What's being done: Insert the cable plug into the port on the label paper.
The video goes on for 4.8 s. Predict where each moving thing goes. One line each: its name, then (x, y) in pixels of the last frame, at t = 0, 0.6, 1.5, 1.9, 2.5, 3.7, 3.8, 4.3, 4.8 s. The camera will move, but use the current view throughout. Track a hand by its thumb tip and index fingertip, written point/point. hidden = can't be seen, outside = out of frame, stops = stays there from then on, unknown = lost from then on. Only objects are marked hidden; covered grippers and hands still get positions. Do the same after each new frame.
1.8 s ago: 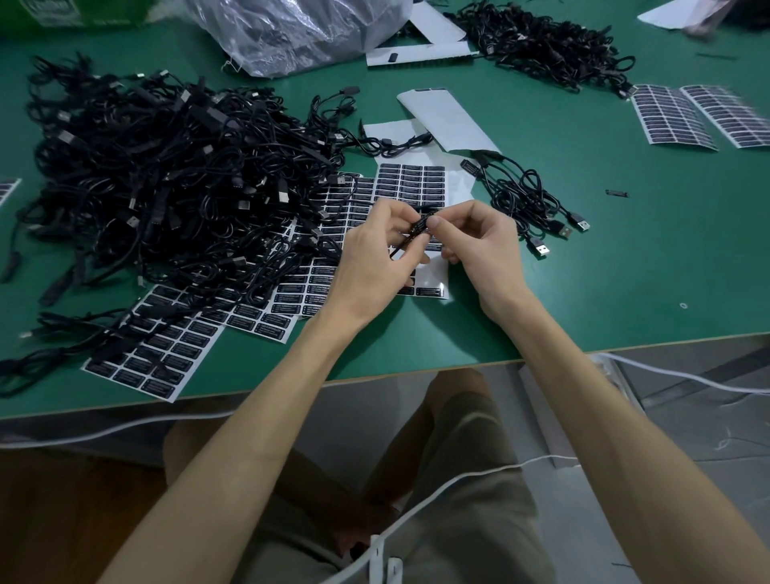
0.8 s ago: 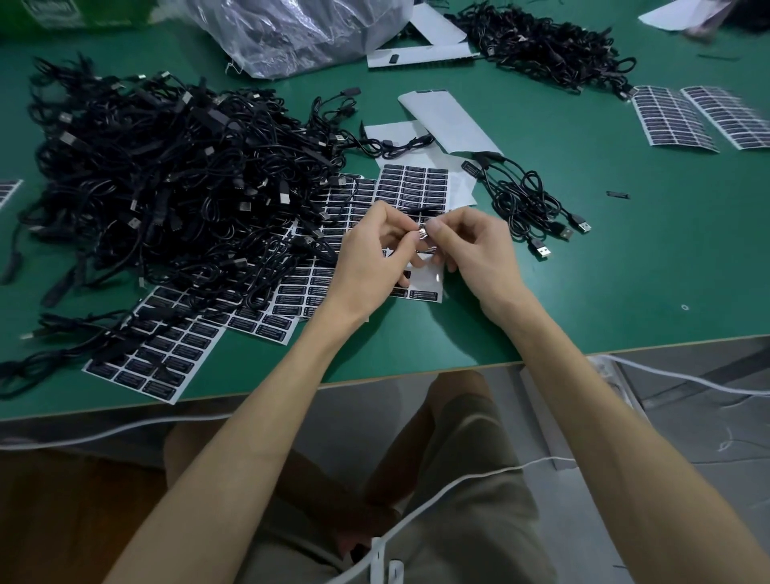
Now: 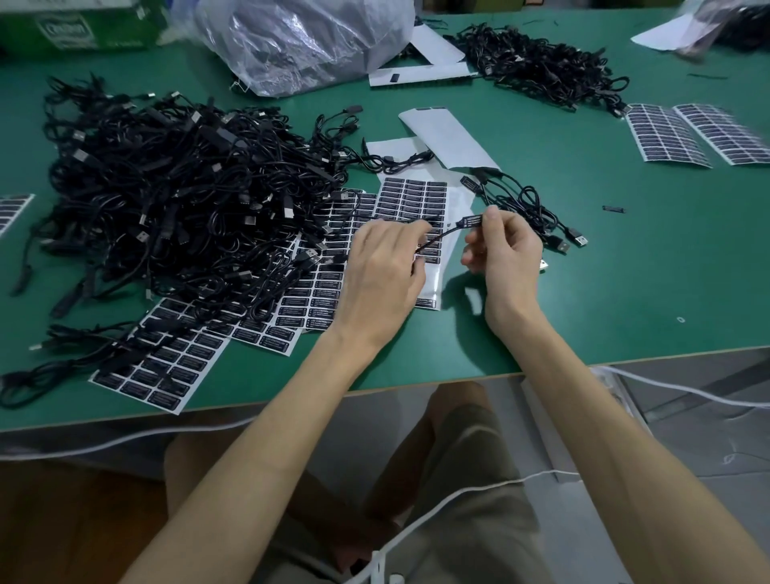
black USB cable: (427, 243) (415, 229) (451, 216) (458, 226) (488, 212) (509, 207) stops
black USB cable: hidden hidden hidden hidden hidden hidden hidden (392, 230) (431, 221)
sheet of black labels: (409, 229) (409, 229) (409, 229) (408, 232) (398, 231) (393, 241) stops
left hand: (414, 258)/(418, 230) (410, 236)/(407, 225) (423, 252)/(423, 237) (411, 269)/(414, 262) (424, 254)/(420, 263) (305, 260)/(293, 266) (317, 248)/(305, 265) (360, 202)/(365, 217) (414, 300)/(445, 263)
right hand: (490, 211)/(477, 228) (427, 235)/(424, 225) (454, 227)/(453, 213) (427, 237)/(419, 230) (476, 225)/(472, 221) (409, 262)/(399, 247) (409, 261)/(398, 248) (413, 227)/(405, 258) (433, 225)/(429, 240)

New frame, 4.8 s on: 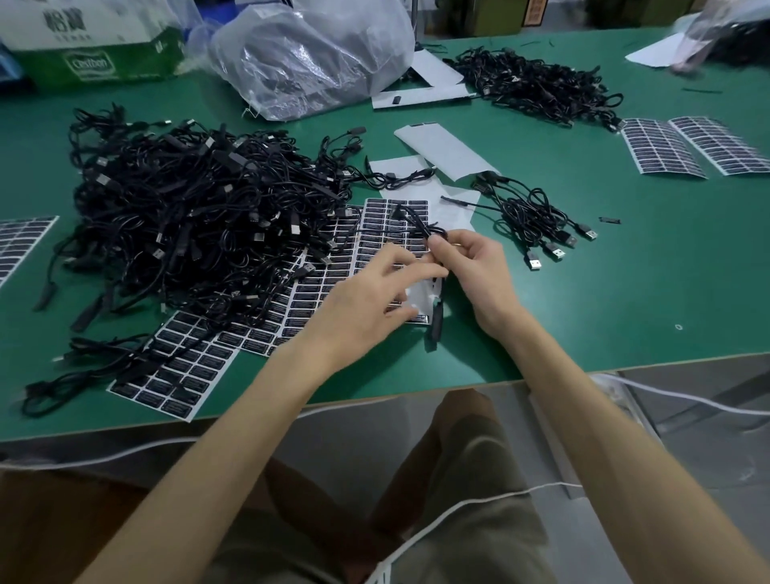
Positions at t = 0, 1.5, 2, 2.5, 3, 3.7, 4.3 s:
black USB cable: (430, 235) (369, 258) (389, 255) (397, 261) (397, 252) (396, 253) (400, 260)
left hand: (414, 310)/(443, 274) (376, 246)/(386, 260) (406, 266)/(400, 272) (414, 264)/(413, 270) (415, 262)/(403, 250) (406, 253)/(396, 264) (419, 254)/(404, 264)
right hand: (432, 239)/(429, 253) (394, 279)/(401, 260) (399, 276)/(416, 243) (415, 278)/(421, 240) (442, 255)/(447, 236) (427, 262)/(425, 236) (421, 262)/(415, 234)

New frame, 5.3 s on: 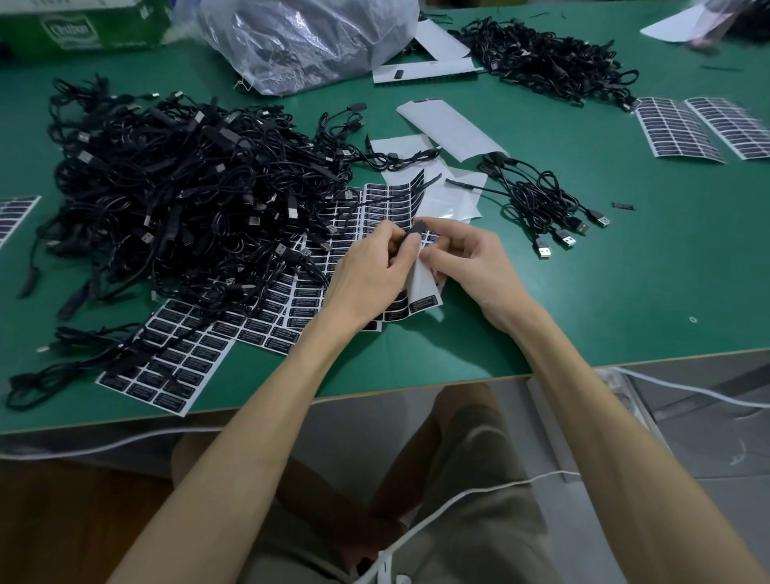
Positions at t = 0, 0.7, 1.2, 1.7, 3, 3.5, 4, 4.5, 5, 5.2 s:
sheet of black labels: (405, 247) (405, 231) stops
left hand: (417, 233)/(406, 253) (405, 227)/(404, 246) (407, 230)/(408, 250) (406, 234)/(411, 248) (412, 253)/(415, 237) (416, 253)/(413, 240) (417, 256)/(412, 246) stops
right hand: (424, 253)/(416, 224) (433, 255)/(423, 231) (423, 246)/(423, 240) (440, 236)/(439, 230) (437, 245)/(436, 222) (438, 241)/(444, 218) stops

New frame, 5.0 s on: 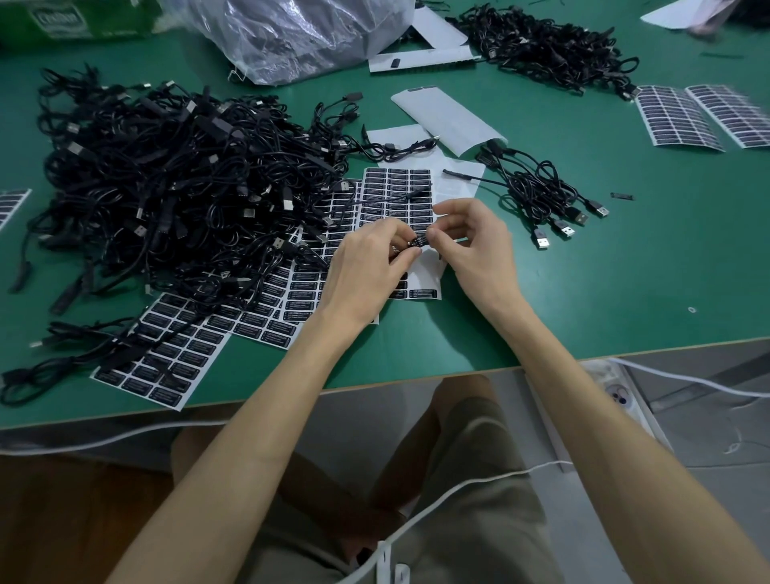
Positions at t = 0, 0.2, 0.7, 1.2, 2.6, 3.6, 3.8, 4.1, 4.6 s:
right hand: (431, 230)/(436, 213) (432, 231)/(436, 212) (433, 234)/(438, 215) (434, 235)/(437, 216) (445, 225)/(435, 219) (425, 228)/(427, 234) (426, 233)/(426, 239) (427, 235)/(426, 238) (426, 238)/(426, 245)

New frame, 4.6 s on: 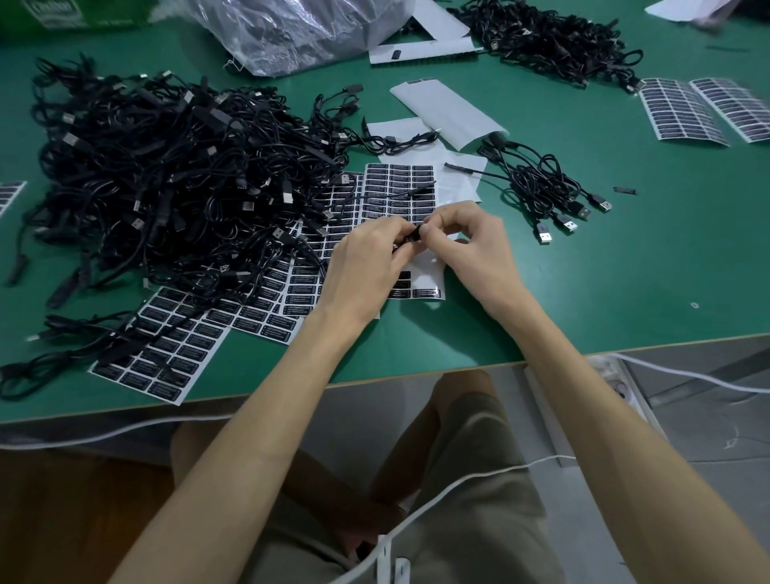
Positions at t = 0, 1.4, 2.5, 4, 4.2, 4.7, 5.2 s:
black USB cable: (404, 238) (406, 240) (404, 240) (413, 230) (411, 220) (424, 219) (462, 209)
left hand: (421, 239)/(412, 232) (421, 240)/(407, 230) (421, 239)/(408, 228) (407, 237)/(404, 225) (410, 228)/(407, 213) (420, 233)/(414, 215) (397, 204)/(402, 194)
right hand: (428, 232)/(428, 239) (433, 231)/(431, 235) (430, 231)/(440, 227) (470, 194)/(460, 208) (416, 226)/(420, 243) (432, 216)/(436, 210) (466, 211)/(453, 206)

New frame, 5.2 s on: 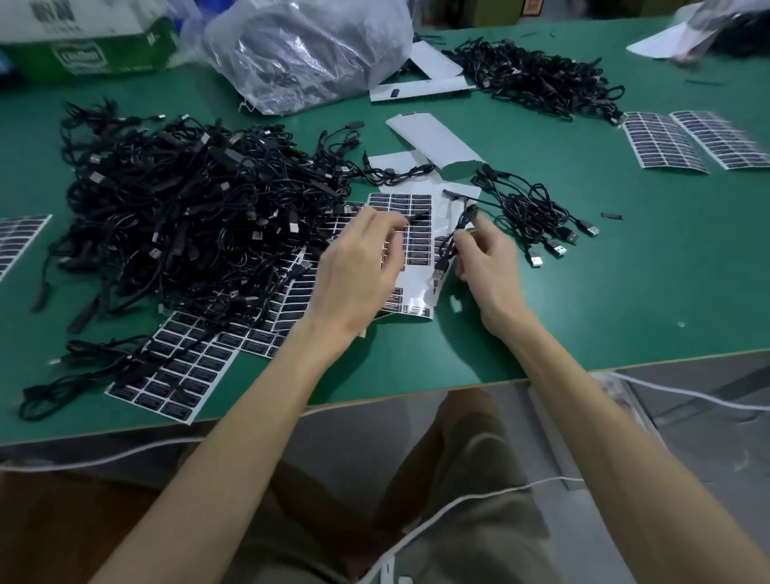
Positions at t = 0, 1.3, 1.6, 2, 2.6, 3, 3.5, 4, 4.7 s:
black USB cable: (455, 237) (509, 218) stops
black USB cable: hidden (375, 254) (373, 277) (392, 253) (366, 250) (361, 312) (358, 325) (360, 329) (363, 332)
left hand: (395, 233)/(400, 224) (388, 253)/(392, 244) (387, 281)/(391, 256) (342, 273)/(343, 278) (293, 241)/(294, 236) (319, 232)/(340, 233) (414, 281)/(391, 248) (417, 280)/(393, 249) (408, 268)/(392, 275)
right hand: (460, 238)/(448, 233) (411, 249)/(400, 262) (408, 258)/(407, 271) (449, 239)/(437, 247) (440, 259)/(435, 248) (405, 277)/(403, 273) (415, 274)/(416, 263) (433, 271)/(421, 251) (428, 277)/(414, 263)

